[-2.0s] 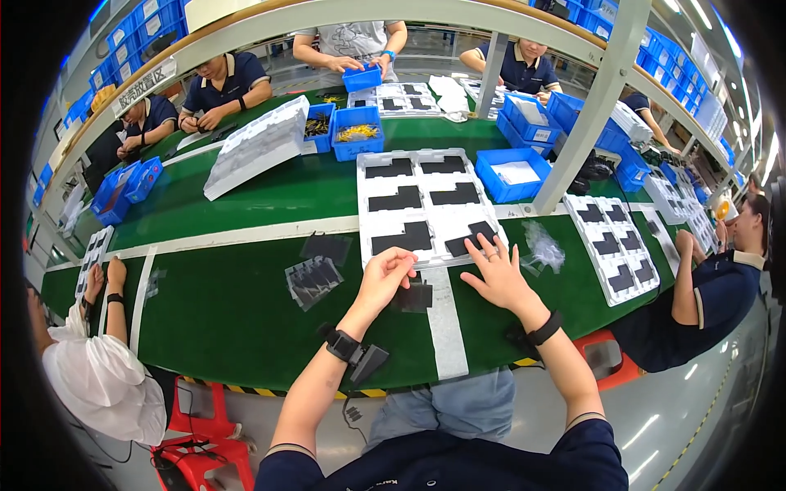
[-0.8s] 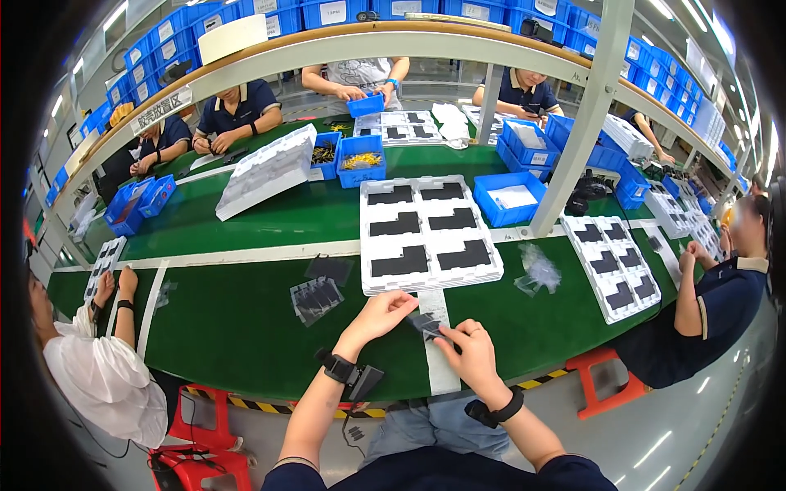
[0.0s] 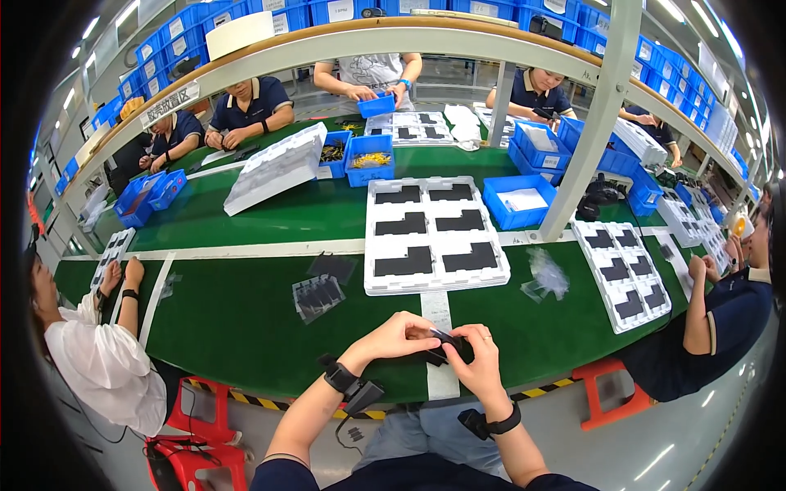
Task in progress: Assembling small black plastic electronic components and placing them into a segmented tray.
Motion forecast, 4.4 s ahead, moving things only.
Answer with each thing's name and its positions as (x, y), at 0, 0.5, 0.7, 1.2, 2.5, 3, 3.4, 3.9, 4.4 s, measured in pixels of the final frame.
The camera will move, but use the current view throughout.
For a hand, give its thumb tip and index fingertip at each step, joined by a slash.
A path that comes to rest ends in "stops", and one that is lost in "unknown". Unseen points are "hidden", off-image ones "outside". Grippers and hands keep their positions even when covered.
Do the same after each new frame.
black L-shaped battery: (461, 222) (461, 222) (461, 222) (461, 222) (461, 222) (461, 222) (455, 220) (444, 245) (425, 288)
clear sheet with black adhesive strips: (440, 344) (430, 354) (427, 357) (425, 332) (420, 327) (423, 328) (423, 334) stops
transparent backing film: hidden hidden hidden (441, 342) (538, 267) hidden hidden hidden hidden
left hand: (434, 346)/(442, 337) (434, 347)/(437, 345) (431, 344)/(438, 335) (423, 330)/(423, 300) (419, 336)/(421, 318) (421, 341)/(425, 317) (421, 346)/(425, 321) (414, 300)/(408, 296) (418, 294)/(418, 280)
right hand: (448, 345)/(454, 334) (445, 347)/(452, 342) (446, 347)/(452, 343) (444, 346)/(453, 344) (535, 290)/(538, 251) (473, 224)/(472, 210) (463, 214)/(463, 194) (463, 249)/(464, 241) (431, 292)/(428, 280)

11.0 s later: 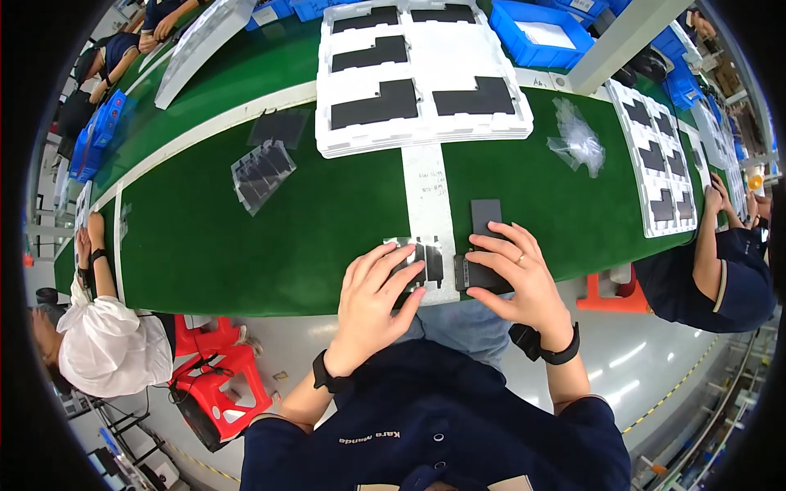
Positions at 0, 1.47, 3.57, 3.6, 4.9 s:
black L-shaped battery: (486, 245) (475, 242) (446, 290) (446, 292) (448, 351)
clear sheet with black adhesive strips: (414, 263) (421, 282) (427, 279) (426, 280) (441, 292)
left hand: (417, 291)/(420, 266) (421, 299)/(423, 274) (424, 290)/(420, 274) (424, 291)/(420, 275) (431, 327)/(433, 315)
right hand: (474, 292)/(474, 261) (465, 297)/(459, 281) (453, 285)/(454, 276) (453, 287)/(454, 278) (460, 339)/(454, 331)

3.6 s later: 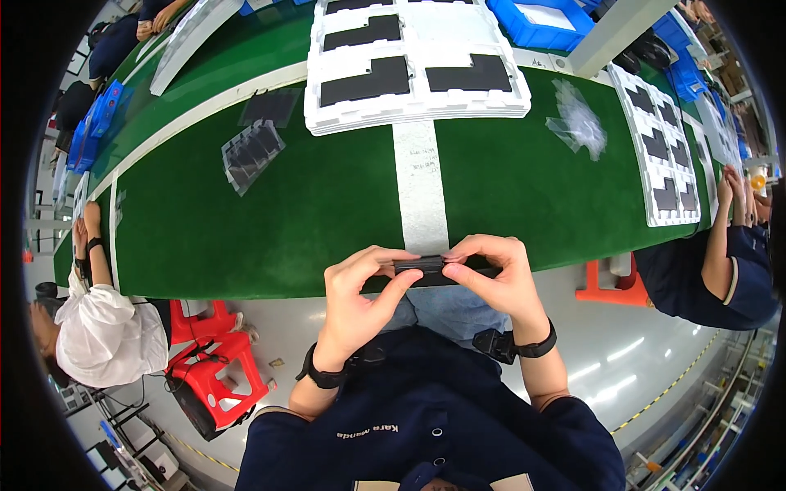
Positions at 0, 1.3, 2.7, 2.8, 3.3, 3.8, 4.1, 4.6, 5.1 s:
black L-shaped battery: (437, 275) (439, 337) (428, 309) (431, 301) (432, 315) (428, 324) (441, 330) (446, 313) (446, 310)
clear sheet with black adhesive strips: (418, 263) (433, 275) (414, 308) (415, 294) (429, 269) (422, 257) (432, 264) (436, 261) (437, 257)
left hand: (415, 274)/(410, 256) (421, 312)/(424, 299) (421, 305)/(413, 297) (416, 299)/(407, 288) (414, 306)/(407, 291) (398, 305)/(398, 286) (396, 302)/(402, 292) (406, 293)/(414, 282) (412, 300)/(417, 285)
right hand: (445, 270)/(446, 260) (452, 325)/(446, 317) (451, 312)/(460, 307) (448, 311)/(451, 297) (436, 297)/(441, 291) (429, 315)/(452, 315) (441, 326)/(466, 321) (451, 311)/(469, 307) (451, 308)/(467, 304)

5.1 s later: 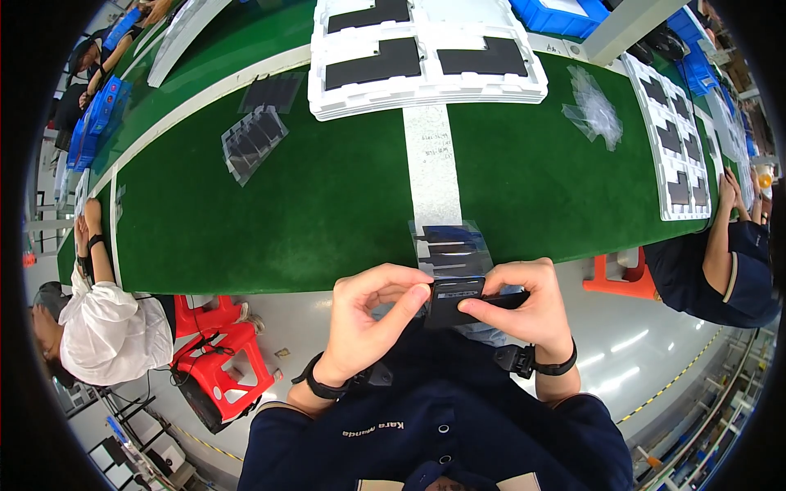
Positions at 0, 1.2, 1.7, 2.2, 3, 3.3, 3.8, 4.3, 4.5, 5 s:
black L-shaped battery: (459, 306) (430, 286) (439, 301) (436, 326) (430, 319) (429, 336) (449, 297) (423, 286) (419, 284) (502, 22)
clear sheet with black adhesive strips: (451, 249) (504, 188) (469, 204) stops
left hand: (424, 296)/(429, 279) (406, 289)/(401, 283) (411, 295)/(408, 278) (411, 311)/(413, 288) (412, 305)/(410, 287) (417, 321)/(417, 303) (416, 303)/(429, 271) (390, 292)/(396, 277) (387, 295)/(394, 283) (384, 109)/(395, 111)
right hand: (464, 302)/(481, 299) (502, 232)/(510, 240) (448, 296)/(442, 261) (441, 308)/(441, 278) (445, 291)/(447, 300) (448, 307)/(461, 309) (453, 307)/(453, 289) (458, 289)/(458, 243) (452, 294)/(455, 253) (528, 3)/outside

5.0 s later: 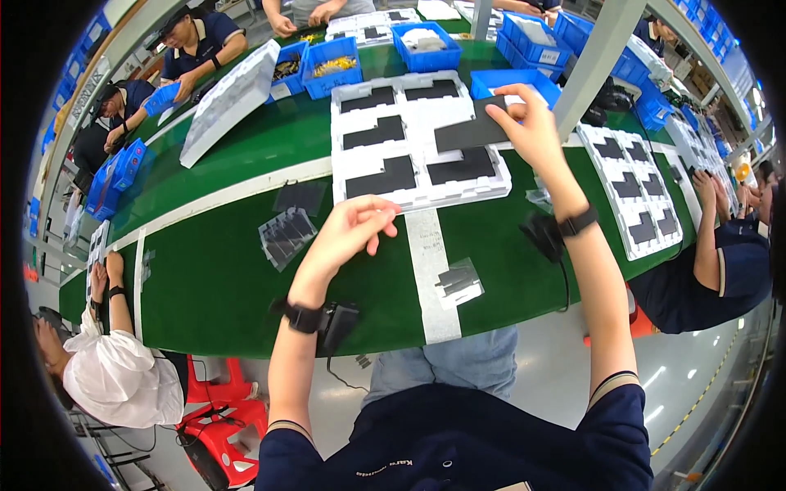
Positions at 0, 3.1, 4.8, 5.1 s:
black L-shaped battery: (474, 129) (452, 130) stops

